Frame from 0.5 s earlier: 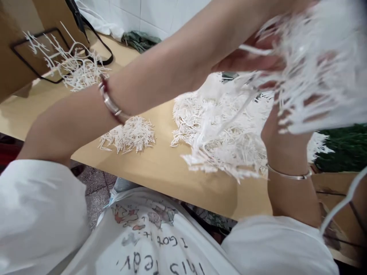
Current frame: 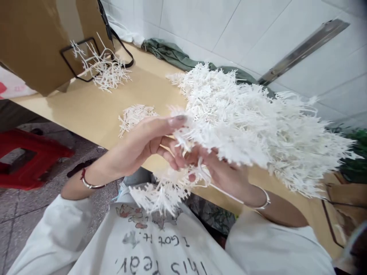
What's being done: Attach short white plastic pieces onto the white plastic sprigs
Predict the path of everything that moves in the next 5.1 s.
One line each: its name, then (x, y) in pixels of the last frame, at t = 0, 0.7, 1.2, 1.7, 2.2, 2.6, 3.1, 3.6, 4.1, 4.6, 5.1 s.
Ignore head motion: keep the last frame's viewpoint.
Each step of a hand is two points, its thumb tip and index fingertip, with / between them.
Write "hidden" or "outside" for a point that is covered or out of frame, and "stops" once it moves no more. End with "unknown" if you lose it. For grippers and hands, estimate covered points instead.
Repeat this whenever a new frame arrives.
white branching plastic sprig: (198, 157) (133, 195) (143, 177) (146, 164) (137, 163) (134, 168) (131, 166) (126, 163) (131, 168) (131, 167) (120, 161)
small tuft of short white plastic pieces: hidden hidden hidden hidden hidden (148, 157) (146, 154) (147, 149) (148, 152) (154, 148) (148, 132)
left hand: (186, 120)/(184, 142) (123, 168)/(135, 178) (143, 163)/(145, 176) (147, 156)/(150, 163) (147, 154)/(148, 166) (145, 154)/(140, 169) (140, 152)/(141, 167) (142, 153)/(144, 164) (142, 149)/(137, 165) (139, 147)/(133, 163) (128, 145)/(130, 159)
right hand: (202, 154)/(182, 159) (140, 207)/(131, 196) (146, 185)/(156, 173) (150, 147)/(157, 157) (146, 148)/(154, 159) (146, 151)/(157, 164) (147, 150)/(150, 163) (144, 154)/(149, 162) (149, 151)/(160, 162) (149, 145)/(162, 156) (147, 128)/(162, 135)

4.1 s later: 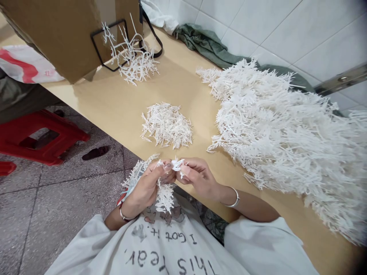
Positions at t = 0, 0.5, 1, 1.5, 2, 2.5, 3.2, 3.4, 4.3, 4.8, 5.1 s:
white branching plastic sprig: (158, 182) (158, 180) (144, 170) (152, 175) (149, 175) (151, 166) (154, 167) (158, 168) (161, 171) (161, 167) (162, 167)
small tuft of short white plastic pieces: (178, 165) (187, 163) (176, 137) hidden hidden hidden hidden hidden hidden hidden hidden
short white plastic piece: hidden hidden hidden (178, 157) (181, 153) (180, 127) hidden hidden hidden hidden hidden
left hand: (172, 162)/(163, 178) (168, 158)/(159, 175) (155, 153)/(155, 167) (167, 159)/(162, 174) (158, 154)/(154, 173) (148, 148)/(153, 153) (159, 158)/(169, 153) (145, 157)/(164, 151) (159, 159)/(162, 156) (163, 157)/(161, 156) (167, 158)/(166, 154)
right hand: (181, 166)/(189, 180) (182, 159)/(194, 173) (176, 134)/(191, 143) (169, 157)/(179, 171) (182, 146)/(188, 163) (177, 129)/(180, 127) (166, 165)/(166, 167) (170, 162)/(171, 167) (171, 158)/(167, 159) (171, 157)/(173, 163) (168, 158)/(180, 166)

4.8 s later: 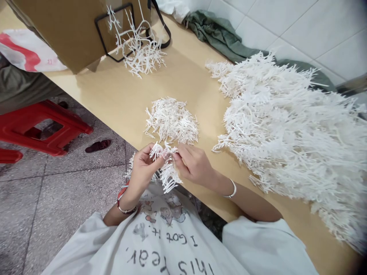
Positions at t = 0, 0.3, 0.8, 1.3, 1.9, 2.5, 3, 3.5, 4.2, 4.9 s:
white branching plastic sprig: (164, 165) (165, 165) (160, 172) (164, 175) (164, 177) (167, 180) (169, 184) (170, 179) (171, 161) (174, 171)
small tuft of short white plastic pieces: hidden hidden hidden (180, 166) (186, 170) (184, 169) (184, 175) (196, 153) (185, 122) hidden
left hand: (167, 155)/(164, 153) (170, 156)/(170, 151) (172, 157)/(169, 168) (178, 156)/(169, 169) (176, 163)/(170, 173) (175, 160)/(170, 177) (176, 159)/(166, 174) (175, 148)/(167, 167) (149, 137)/(168, 151) (159, 163)/(174, 167)
right hand: (174, 155)/(177, 161) (171, 156)/(184, 164) (175, 155)/(188, 169) (185, 160)/(183, 178) (191, 163)/(193, 183) (186, 163)/(191, 183) (192, 173)/(193, 190) (201, 146)/(202, 164) (188, 120)/(189, 124) (182, 177)/(187, 169)

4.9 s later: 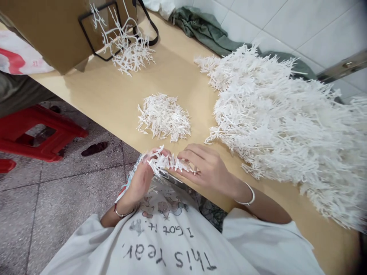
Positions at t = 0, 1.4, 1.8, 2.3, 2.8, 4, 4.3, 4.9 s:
white branching plastic sprig: (166, 163) (160, 186) (164, 179) (163, 168) (162, 167) (167, 180) (166, 181) (160, 180)
left hand: (150, 155)/(166, 158) (160, 192)/(167, 174) (163, 177)/(164, 176) (161, 165)/(160, 170) (164, 164)/(161, 154) (173, 158)/(166, 166) (175, 159)/(164, 168) (163, 141)/(156, 162)
right hand: (175, 168)/(179, 160) (171, 170)/(170, 169) (172, 169)/(168, 170) (173, 167)/(174, 153) (173, 159)/(176, 165) (179, 160)/(191, 170) (180, 162)/(192, 170) (183, 156)/(197, 168)

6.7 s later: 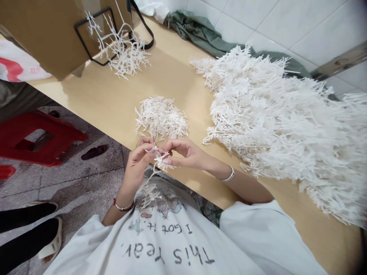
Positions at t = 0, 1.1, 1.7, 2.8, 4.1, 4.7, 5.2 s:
left hand: (154, 150)/(159, 152) (160, 156)/(163, 155) (166, 157)/(170, 158) (167, 157)/(169, 158) (162, 155)/(162, 160) (163, 158)/(163, 171) (157, 151)/(157, 169)
right hand: (163, 163)/(164, 158) (171, 161)/(161, 152) (163, 154)/(171, 164) (166, 148)/(175, 164) (169, 147)/(169, 163) (166, 155)/(167, 162) (171, 148)/(176, 158)

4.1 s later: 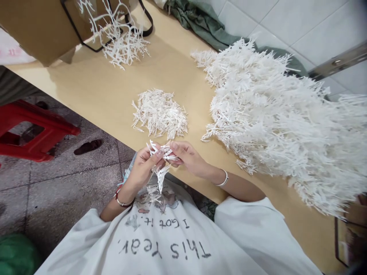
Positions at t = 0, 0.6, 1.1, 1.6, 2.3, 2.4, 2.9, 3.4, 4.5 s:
white branching plastic sprig: (159, 162) (157, 164) (156, 165) (153, 162) (155, 162) (155, 162) (157, 163) (155, 163) (150, 169)
short white plastic piece: hidden hidden hidden hidden (166, 151) (169, 154) (171, 139) hidden hidden
left hand: (162, 152)/(162, 157) (163, 156)/(162, 168) (157, 149)/(156, 167) (156, 140)/(157, 156) (161, 142)/(158, 157) (162, 143)/(158, 159) (161, 147)/(161, 164) (162, 149)/(159, 165) (153, 141)/(150, 159)
right hand: (170, 144)/(169, 160) (166, 152)/(167, 159) (172, 145)/(177, 155) (166, 129)/(174, 129) (164, 150)/(168, 157) (165, 149)/(169, 157) (170, 140)/(176, 146) (166, 156)/(162, 149) (173, 131)/(182, 140)

